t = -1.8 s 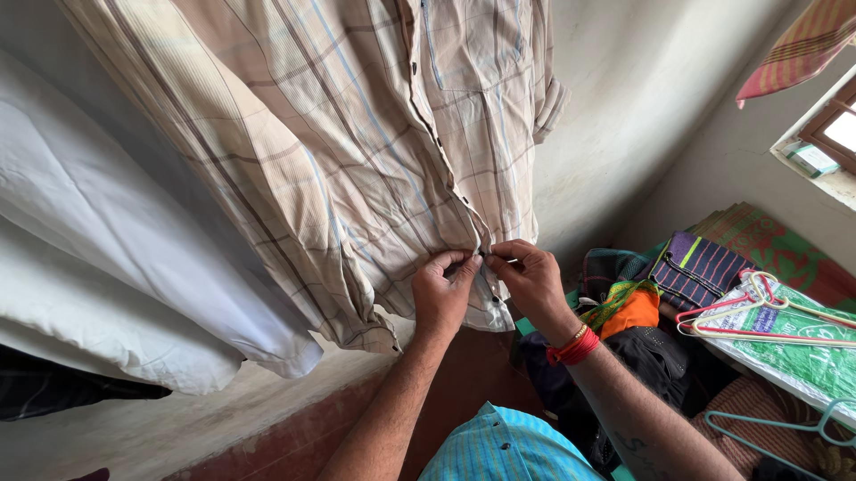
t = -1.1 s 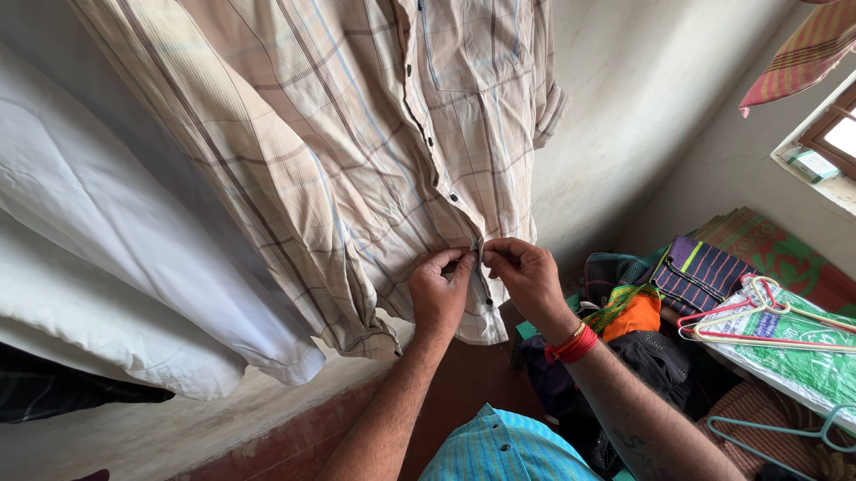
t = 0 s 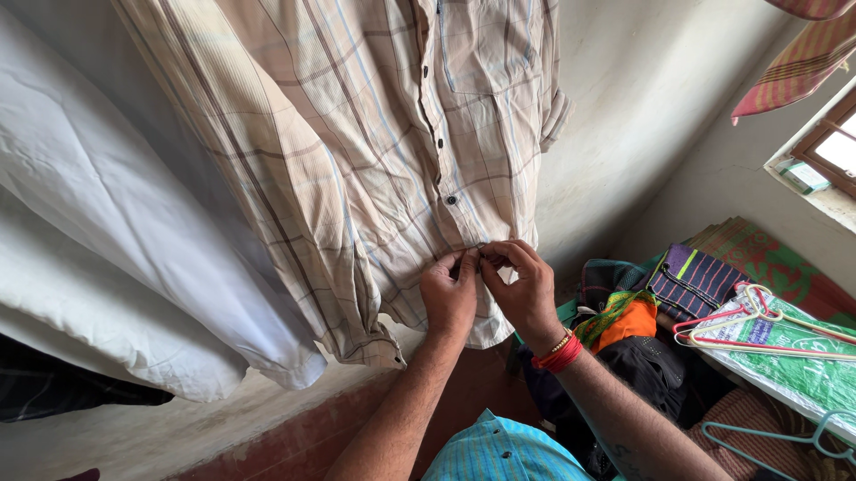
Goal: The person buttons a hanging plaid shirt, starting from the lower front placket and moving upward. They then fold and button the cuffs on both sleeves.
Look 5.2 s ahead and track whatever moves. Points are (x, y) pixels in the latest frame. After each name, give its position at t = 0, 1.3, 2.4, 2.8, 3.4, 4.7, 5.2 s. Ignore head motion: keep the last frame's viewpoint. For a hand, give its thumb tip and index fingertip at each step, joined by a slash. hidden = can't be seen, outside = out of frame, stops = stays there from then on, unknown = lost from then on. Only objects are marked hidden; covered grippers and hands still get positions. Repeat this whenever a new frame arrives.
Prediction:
left hand: (473, 251)/(479, 253) (478, 249)/(481, 253) (475, 239)/(477, 243) (476, 232)/(474, 239) (472, 231)/(475, 242) (480, 270)/(464, 268) (473, 276)/(461, 274)
right hand: (484, 262)/(485, 246) (490, 258)/(487, 248) (481, 255)/(489, 247) (489, 244)/(480, 242) (488, 238)/(481, 241) (486, 251)/(476, 245) (473, 256)/(468, 254)

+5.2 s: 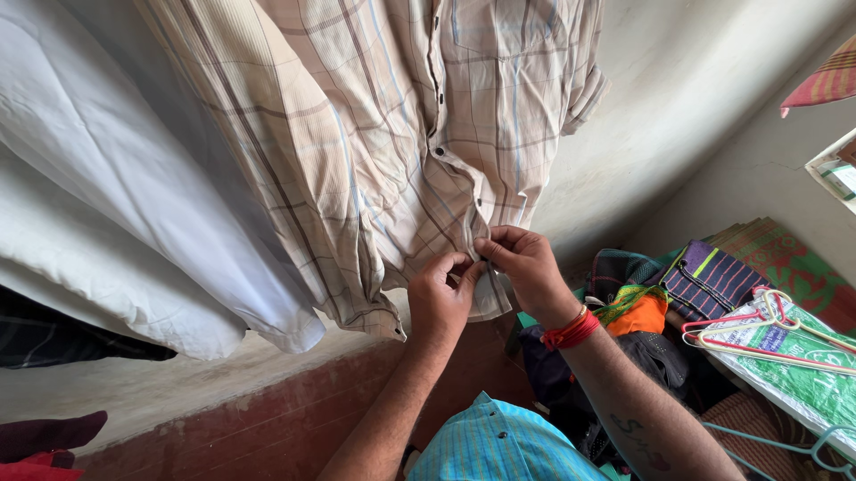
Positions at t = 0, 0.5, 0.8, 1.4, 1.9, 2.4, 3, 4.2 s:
beige plaid shirt: (416, 107) (418, 109) (416, 107) (408, 105) (410, 105) (408, 106) (404, 105) (438, 99)
left hand: (481, 265)/(468, 261) (483, 252)/(483, 256) (495, 256)/(489, 254) (488, 245)/(487, 244) (492, 244)/(490, 244) (493, 248)/(487, 258) (510, 258)/(511, 261) (588, 275)/(588, 282)
right hand: (483, 244)/(477, 241) (506, 234)/(498, 237) (504, 238)/(497, 235) (508, 255)/(505, 249) (507, 251)/(502, 245) (504, 256)/(500, 250) (522, 263)/(517, 257) (591, 293)/(602, 283)

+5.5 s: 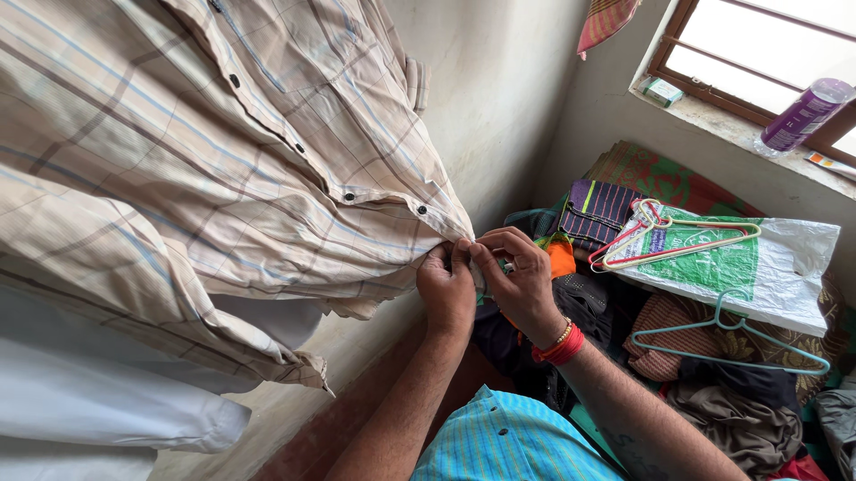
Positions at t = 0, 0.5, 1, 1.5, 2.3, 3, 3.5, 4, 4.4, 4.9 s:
beige plaid shirt: (261, 144) (250, 147) (230, 156) (230, 160) (229, 167) (225, 176) (233, 169) (241, 171) (243, 172) (246, 177)
left hand: (465, 240)/(471, 243) (447, 239)/(452, 243) (431, 238)/(434, 239) (425, 246)/(435, 245) (420, 247)/(424, 252) (271, 323)/(228, 346) (298, 320)/(287, 329) (272, 343)/(269, 346) (283, 349)/(278, 361) (379, 310)/(363, 307)
right hand: (473, 248)/(474, 246) (462, 244)/(458, 248) (445, 251)/(441, 239) (442, 258)/(442, 249) (441, 243)/(426, 261) (414, 186)/(421, 167) (379, 194)/(390, 197) (404, 156)/(410, 171) (409, 153)/(420, 169) (415, 201)/(426, 208)

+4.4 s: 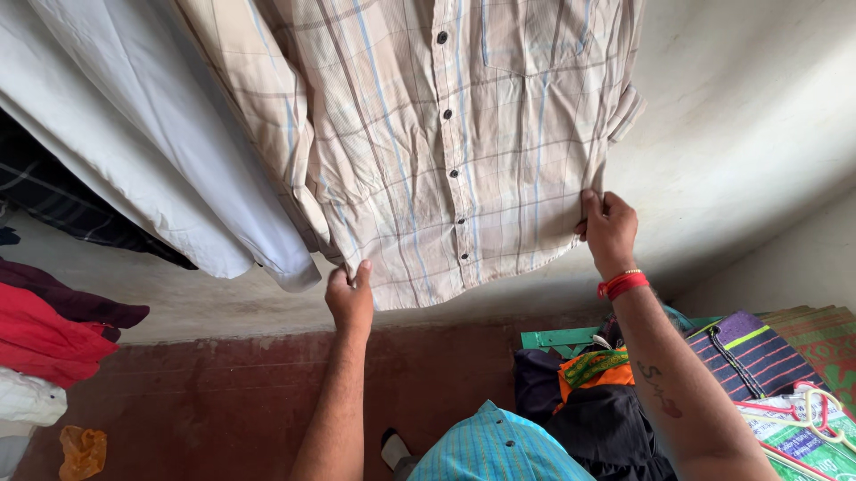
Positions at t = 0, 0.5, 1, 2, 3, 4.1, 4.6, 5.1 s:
beige plaid shirt: (441, 112) (442, 115) (447, 109) (443, 111) (442, 105) (464, 109) (461, 76) (460, 78)
left hand: (366, 262)/(357, 267) (453, 293)/(444, 280) (438, 273)/(445, 268) (464, 287)/(469, 291) (484, 311)/(478, 327) outside outside outside
right hand: (587, 191)/(584, 211) (556, 234)/(560, 248) (563, 240)/(593, 218) (453, 149)/(467, 164) (464, 143)/(477, 169) (476, 181)/(486, 199) (471, 157)/(483, 174) (465, 157)/(474, 172)

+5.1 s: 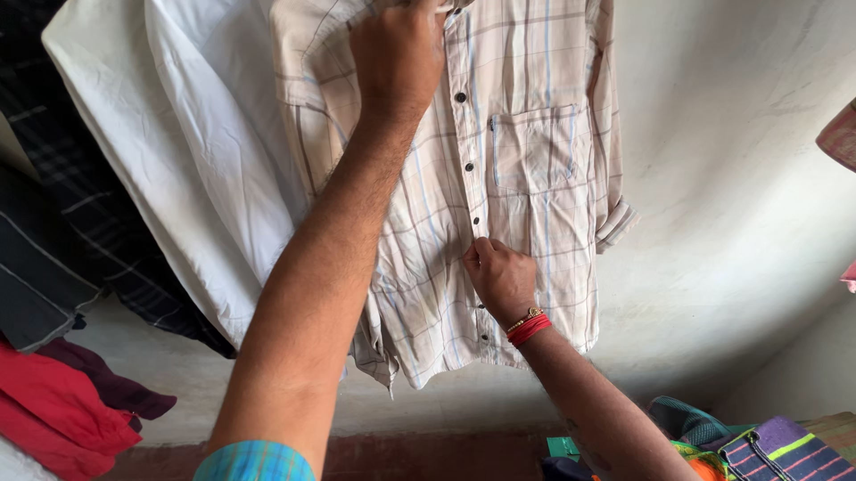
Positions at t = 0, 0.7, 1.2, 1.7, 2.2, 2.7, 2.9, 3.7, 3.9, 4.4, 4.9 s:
beige plaid shirt: (465, 186) (462, 184) (466, 188) (462, 188) (512, 153) (583, 180) (597, 195) (542, 226) (529, 237) (523, 269) (487, 267)
left hand: (431, 7)/outside (445, 9)/outside (455, 17)/(449, 3) (450, 24)/outside (387, 229)/(354, 206) (413, 306)/(403, 298) (417, 322)/(420, 313) (390, 381)/(407, 377) (390, 397)/(404, 398) (399, 440)/(408, 429) (367, 453)/(369, 422)
right hand: (471, 246)/(478, 259) (460, 246)/(466, 258) (458, 251)/(467, 264) (458, 250)/(467, 263) (454, 259)/(468, 272) (429, 311)/(443, 303) (425, 326)/(449, 310) (473, 377)/(455, 373) (456, 396)/(438, 389) (416, 459)/(405, 454) (431, 448)/(434, 457)

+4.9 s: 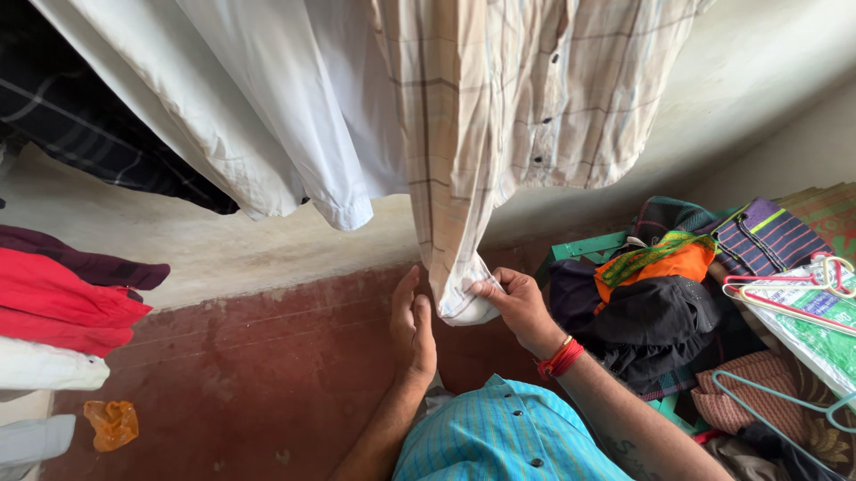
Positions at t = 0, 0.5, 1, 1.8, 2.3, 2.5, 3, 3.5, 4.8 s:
beige plaid shirt: (535, 77) (527, 88) (532, 96) (527, 99) (533, 106) (537, 110) (537, 109) (533, 96) (534, 102)
left hand: (422, 296)/(412, 270) (472, 313)/(469, 308) (441, 297)/(449, 283) (442, 310)/(435, 300) (430, 306)/(422, 303) (433, 309)/(424, 305) (424, 308)/(415, 304) (425, 302)/(415, 299) (429, 301)/(421, 294)
right hand: (478, 285)/(480, 293) (475, 302)/(478, 306) (484, 287)/(488, 263) (454, 302)/(448, 298) (454, 304)/(457, 300) (444, 309)/(444, 300) (440, 305)/(434, 298) (436, 303)/(436, 294) (442, 292)/(437, 283)

